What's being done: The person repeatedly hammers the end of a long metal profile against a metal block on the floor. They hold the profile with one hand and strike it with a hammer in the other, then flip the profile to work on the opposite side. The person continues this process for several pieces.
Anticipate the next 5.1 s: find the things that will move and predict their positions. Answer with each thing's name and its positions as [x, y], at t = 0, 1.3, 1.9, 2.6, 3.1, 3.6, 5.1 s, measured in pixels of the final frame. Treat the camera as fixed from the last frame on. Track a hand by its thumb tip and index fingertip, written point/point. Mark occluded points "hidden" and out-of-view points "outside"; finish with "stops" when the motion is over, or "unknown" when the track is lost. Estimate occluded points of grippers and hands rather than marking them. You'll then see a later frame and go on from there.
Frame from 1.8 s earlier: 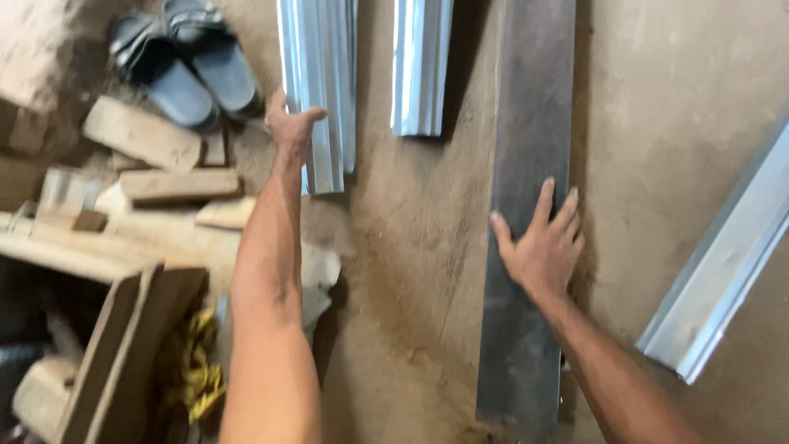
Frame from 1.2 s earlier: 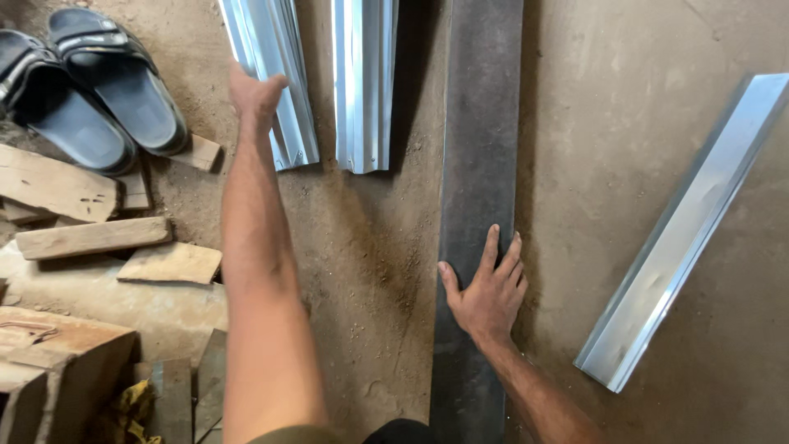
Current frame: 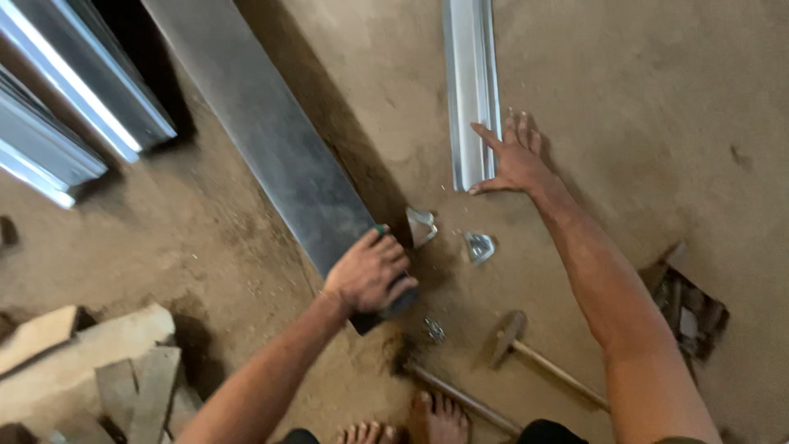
long silver metal profile: [472, 89] [305, 197] [323, 223] [339, 243] [313, 213] [331, 244] [357, 265]
triangular metal corner piece: [420, 227] [420, 227] [479, 322] hidden hidden hidden hidden
hammer with dark handle: [454, 392] [454, 392] [454, 392] [454, 392] [454, 392] [454, 392] [457, 327]
left hand: [416, 283]/[400, 266] [360, 315]/[379, 257] [370, 327]/[395, 284] [399, 342]/[415, 292] [386, 311]/[403, 296] [411, 362]/[402, 308] [393, 335]/[383, 290]
right hand: [462, 193]/[465, 117] [440, 287]/[445, 276] [477, 319]/[491, 296] [430, 338]/[445, 315] [424, 348]/[436, 315] [400, 392]/[448, 308] [456, 306]/[479, 311]

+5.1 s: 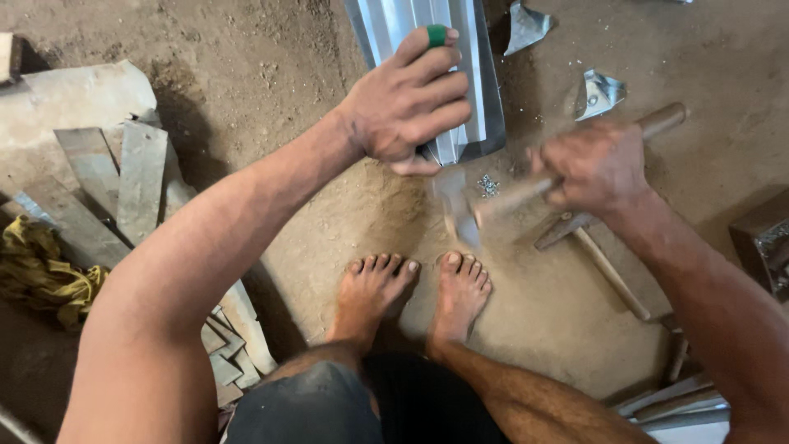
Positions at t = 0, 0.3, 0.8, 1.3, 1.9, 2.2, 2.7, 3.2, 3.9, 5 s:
long silver metal profile: [419, 55] [419, 52] [421, 57] [421, 50] [400, 92] [400, 93] [403, 100] [401, 94] [379, 99] [405, 76]
triangular metal corner piece: hidden hidden hidden hidden [434, 201] [442, 198] [442, 198] [435, 180] [413, 189] [433, 173]
hammer with dark handle: [536, 185] [539, 219] [538, 171] [522, 211] [486, 257] stops
long-headed hammer with light handle: [604, 265] [604, 265] [604, 265] [604, 265] [604, 265] [604, 265] [604, 265] [604, 265] [593, 252] [523, 231]
left hand: [443, 174]/[444, 108] [432, 167]/[443, 106] [439, 166]/[445, 107] [453, 151]/[454, 99] [443, 213]/[424, 141] [449, 195]/[433, 116] [452, 195]/[433, 118] [447, 180]/[425, 97] [437, 188]/[412, 96] [449, 170]/[437, 89]
right hand: [528, 158]/[556, 173] [526, 185]/[540, 189] [531, 148]/[552, 157] [526, 212]/[541, 203] [436, 180]/[438, 189] [467, 190]/[474, 174] [501, 199]/[502, 187] [495, 193]/[498, 185] [573, 246]/[609, 231] [528, 269]/[544, 264]

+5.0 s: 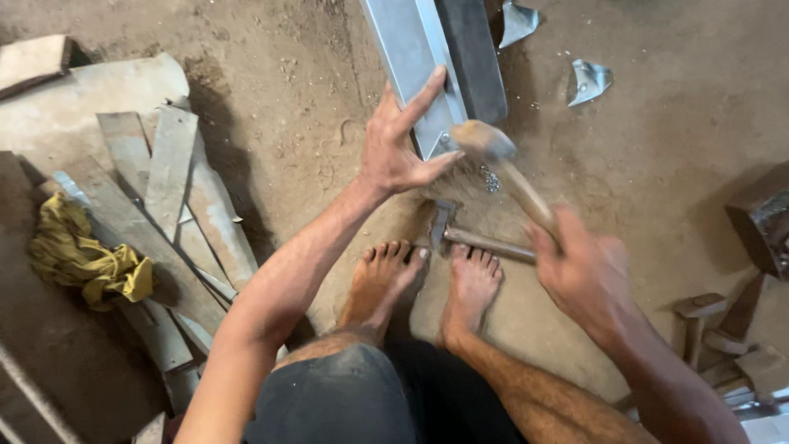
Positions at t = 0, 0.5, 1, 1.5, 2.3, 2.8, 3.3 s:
long silver metal profile: [413, 64] [421, 78] [413, 65] [419, 69] [468, 74] [450, 87] [452, 72]
long-headed hammer with light handle: [528, 200] [544, 231] [534, 213] [601, 269] [602, 276] stops
left hand: [455, 153]/[442, 72] [453, 153]/[442, 70] [453, 151]/[440, 70] [460, 148]/[440, 69] [472, 143]/[472, 38] [429, 98]/[454, 43] [419, 81]/[434, 27]
right hand: [534, 242]/[550, 238] [536, 239]/[544, 243] [530, 236]/[538, 226] [530, 260]/[547, 247] [553, 233]/[562, 221] [508, 189]/[508, 179] [481, 134]/[487, 120]

